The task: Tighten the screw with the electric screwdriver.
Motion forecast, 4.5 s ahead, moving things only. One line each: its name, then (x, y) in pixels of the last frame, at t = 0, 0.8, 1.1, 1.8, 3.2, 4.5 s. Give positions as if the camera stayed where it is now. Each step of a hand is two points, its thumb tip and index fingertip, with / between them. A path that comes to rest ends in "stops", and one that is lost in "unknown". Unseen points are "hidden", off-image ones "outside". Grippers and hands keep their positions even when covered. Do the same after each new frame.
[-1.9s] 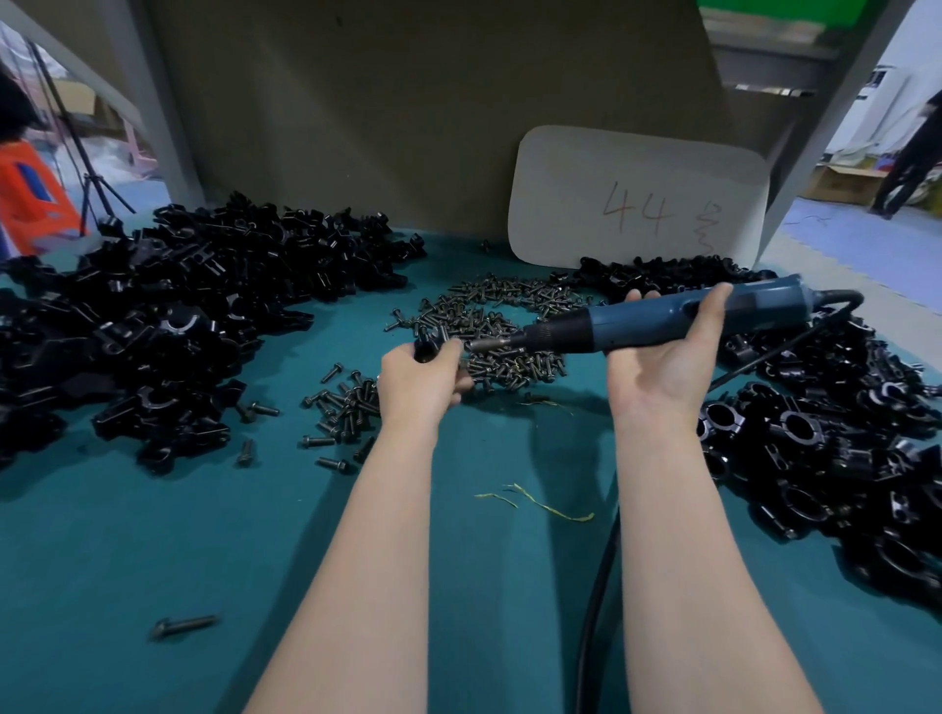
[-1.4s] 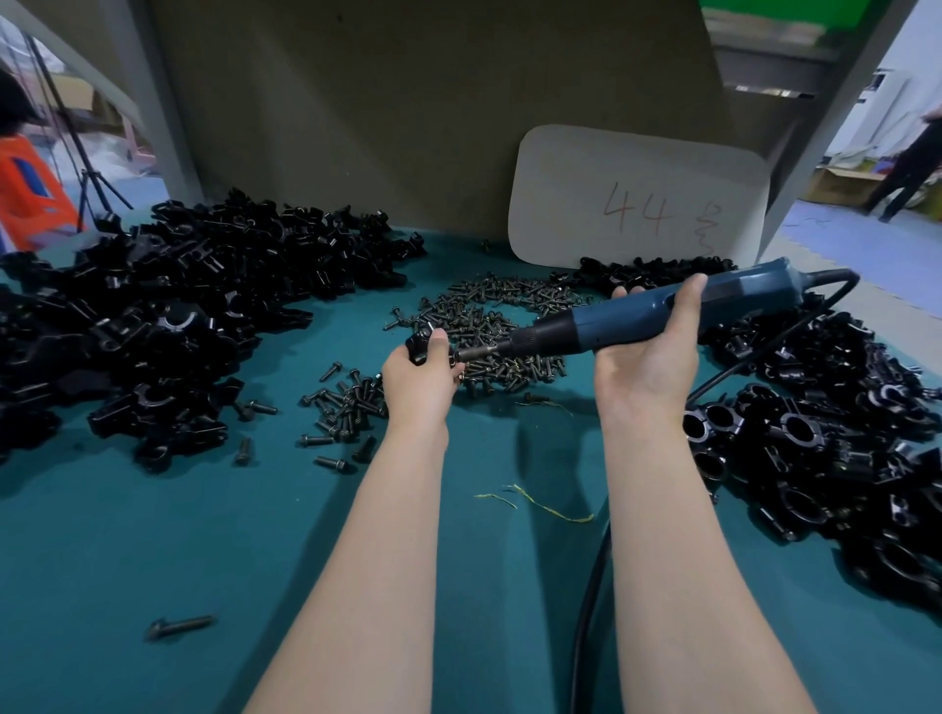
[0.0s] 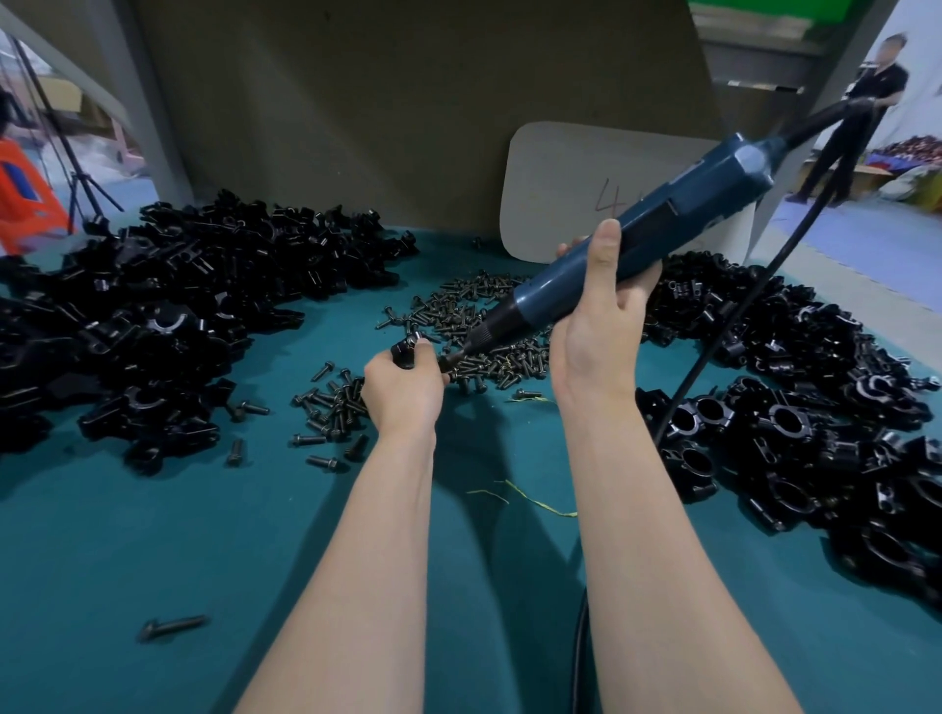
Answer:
blue electric screwdriver: (626, 250) (621, 272) (621, 287) stops
right hand: (601, 229)/(626, 221) (640, 237)/(649, 229) (647, 248)/(656, 242) (679, 252)/(663, 252) (641, 259)/(639, 260) (662, 248)/(670, 247)

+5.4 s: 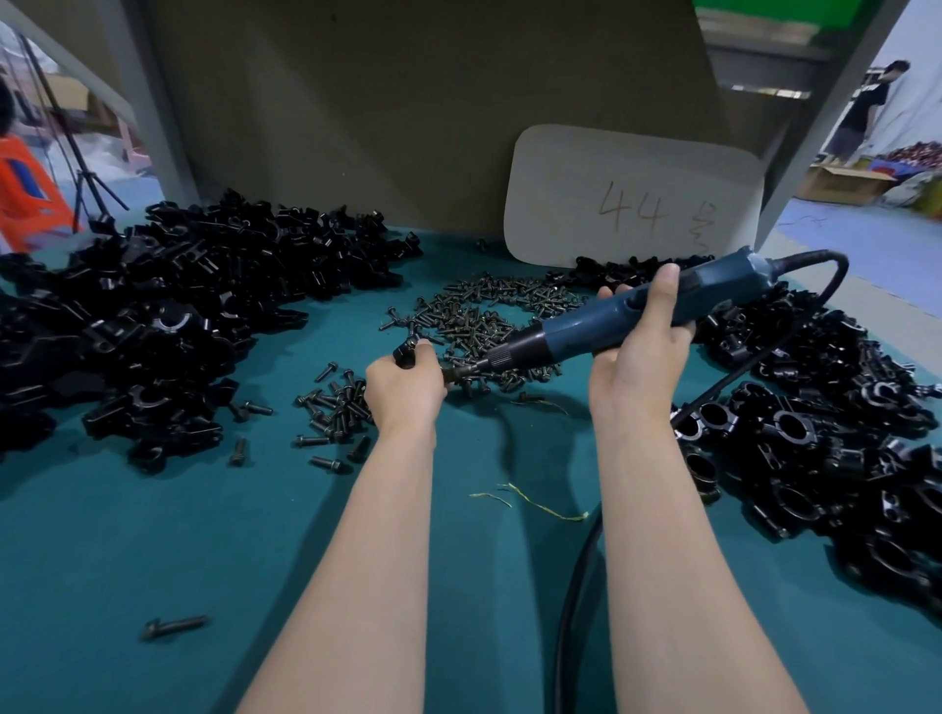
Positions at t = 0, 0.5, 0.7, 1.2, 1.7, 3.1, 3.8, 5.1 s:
right hand: (661, 273)/(662, 280) (661, 263)/(666, 272) (662, 257)/(665, 263) (690, 251)/(693, 260) (663, 253)/(669, 256) (661, 260)/(663, 266) (653, 264)/(659, 275) (644, 268)/(648, 279)

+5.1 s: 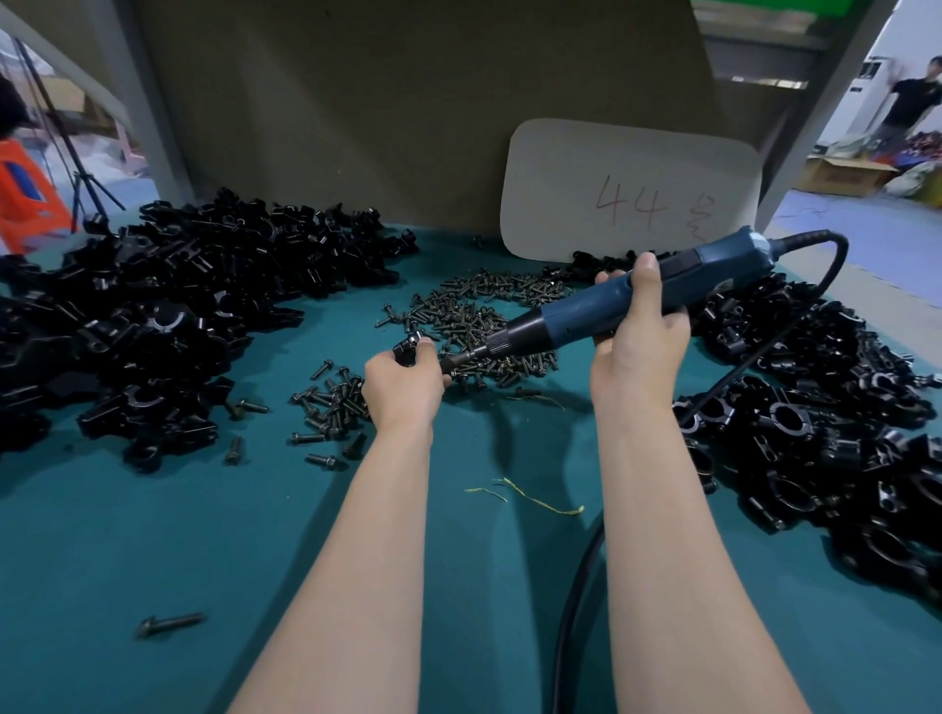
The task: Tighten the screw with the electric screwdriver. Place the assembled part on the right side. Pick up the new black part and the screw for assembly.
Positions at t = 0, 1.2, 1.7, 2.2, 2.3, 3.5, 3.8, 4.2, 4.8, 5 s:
blue electric screwdriver: (621, 299) (626, 295) (639, 319) (575, 400) (572, 400) (576, 389) stops
black clamp part: (409, 349) (415, 350) (401, 346) (438, 340) (430, 335) (412, 329) (430, 343) (444, 337) (429, 336) (431, 335)
small metal screw: hidden hidden hidden hidden hidden hidden (478, 333) (471, 339) (459, 335) (460, 336)
left hand: (422, 335)/(426, 355) (427, 335)/(424, 353) (411, 333)/(410, 342) (442, 321)/(445, 331) (446, 324)/(449, 329) (415, 312)/(422, 322) (431, 320)/(436, 331) (452, 319)/(455, 329) (444, 321)/(447, 322) (449, 319)/(447, 315)
right hand: (637, 261)/(643, 272) (646, 260)/(647, 268) (705, 266)/(684, 284) (557, 365)/(619, 328) (556, 367)/(607, 340) (464, 371)/(464, 360) (486, 328)/(474, 324) (474, 328)/(487, 334) (460, 330)/(458, 330) (467, 323)/(470, 336)

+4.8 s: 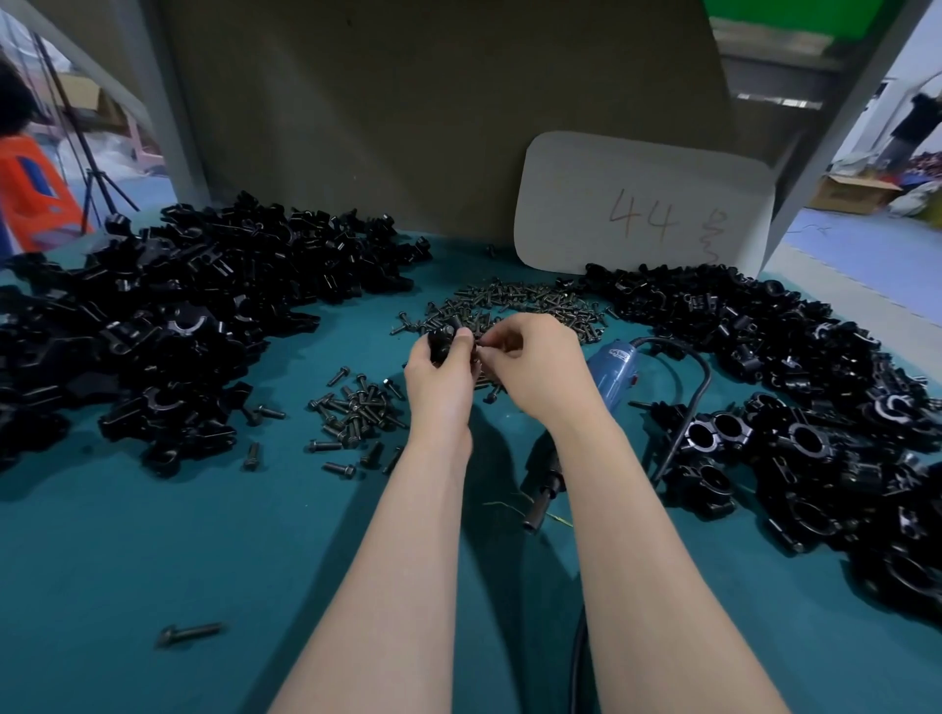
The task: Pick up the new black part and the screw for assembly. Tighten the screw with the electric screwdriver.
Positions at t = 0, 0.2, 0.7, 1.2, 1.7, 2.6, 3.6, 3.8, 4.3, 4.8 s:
blue electric screwdriver: (596, 400) (596, 400) (596, 400) (596, 400) (596, 400) (596, 404) (651, 346) (653, 338) (646, 333) (641, 325)
black clamp part: (447, 346) (450, 344) (450, 349) (453, 348) (461, 332) (451, 349) (437, 357) (435, 357) (428, 352) (420, 352)
small metal screw: (478, 346) (479, 347) (481, 350) (483, 353) hidden hidden (474, 375) (472, 371) (466, 365) (460, 364)
left hand: (463, 331)/(466, 332) (469, 329)/(466, 325) (463, 332)/(465, 338) (461, 328)/(470, 340) (478, 321)/(476, 319) (464, 334)/(464, 340) (457, 343)/(462, 351) (451, 336)/(452, 350) (442, 330)/(417, 340) (435, 333)/(413, 345)
right hand: (479, 341)/(477, 341) (487, 334)/(489, 346) (484, 345)/(485, 350) (491, 350)/(478, 346) (502, 318)/(503, 370) (578, 376)/(610, 376) (683, 300)/(669, 334) (675, 297)/(663, 327) (669, 294)/(657, 324) (680, 280)/(703, 308)

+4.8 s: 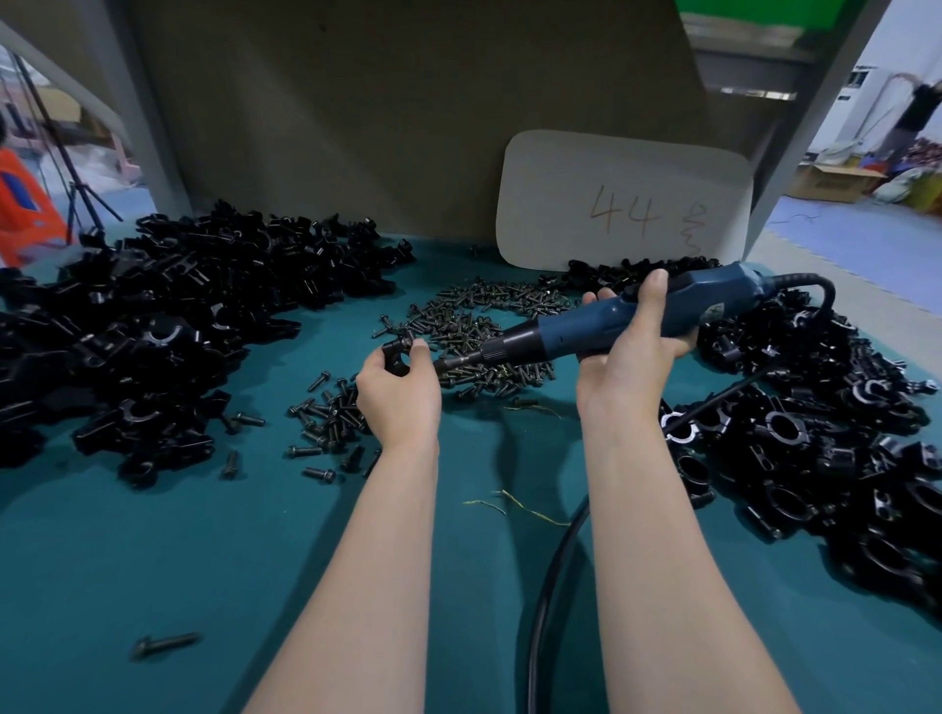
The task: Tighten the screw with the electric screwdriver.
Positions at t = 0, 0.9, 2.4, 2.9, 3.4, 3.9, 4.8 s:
blue electric screwdriver: (612, 319) (616, 303) (616, 286) (616, 284) (608, 316) (607, 317) (610, 324)
left hand: (413, 335)/(393, 348) (413, 337)/(393, 353) (416, 338)/(425, 357) (420, 336)/(426, 353) (411, 340)/(389, 356) stops
right hand: (651, 274)/(677, 301) (635, 267)/(657, 275) (615, 253)/(649, 260) (659, 243)/(679, 263) (653, 267)/(653, 286) (645, 272)/(662, 279) (625, 287)/(644, 298)

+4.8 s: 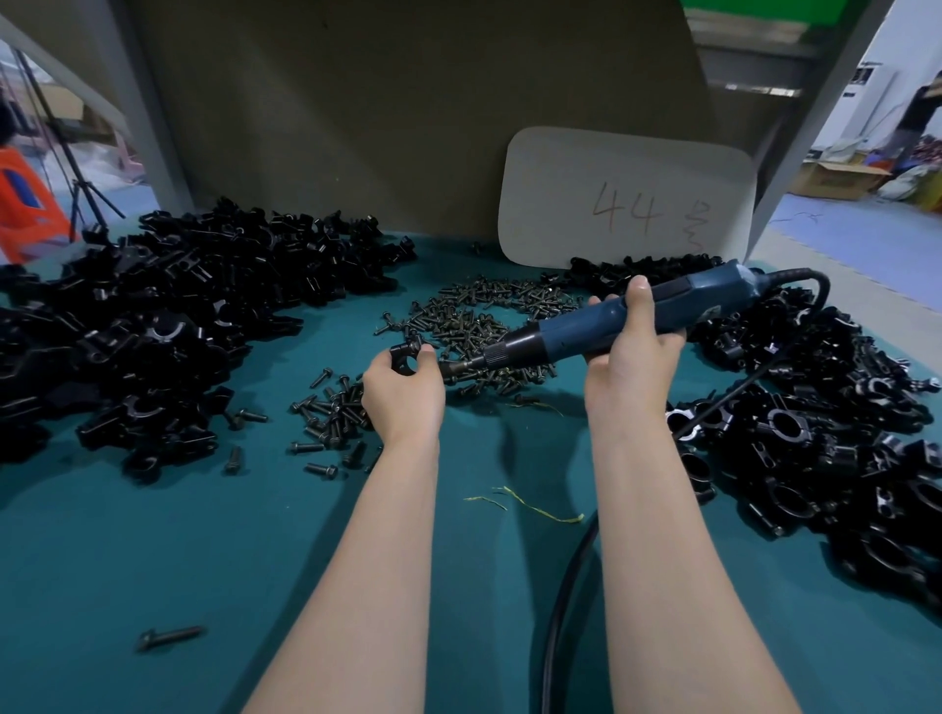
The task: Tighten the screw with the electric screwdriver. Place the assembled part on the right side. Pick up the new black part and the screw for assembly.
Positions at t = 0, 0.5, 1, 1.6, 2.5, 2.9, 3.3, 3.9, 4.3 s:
blue electric screwdriver: (612, 321) (613, 319) (626, 350) (567, 399) stops
black clamp part: (408, 358) (407, 354) (397, 350) (438, 344) (392, 339) (391, 341) stops
small metal screw: (446, 369) (445, 368) hidden hidden (423, 346) (430, 347) (420, 342) stops
left hand: (420, 340)/(391, 349) (417, 338)/(395, 348) (412, 334)/(414, 341) (456, 329)/(462, 333) (407, 323)/(404, 336) (404, 323)/(397, 327) (401, 327)/(398, 333) (388, 317)/(389, 326) (394, 320)/(396, 330)
right hand: (627, 284)/(646, 295) (628, 284)/(648, 294) (677, 283)/(682, 321) (533, 333)/(556, 320) (448, 351)/(423, 351) (428, 348)/(428, 348) (415, 345)/(417, 343) (422, 346)/(405, 339) (422, 344)/(419, 341)

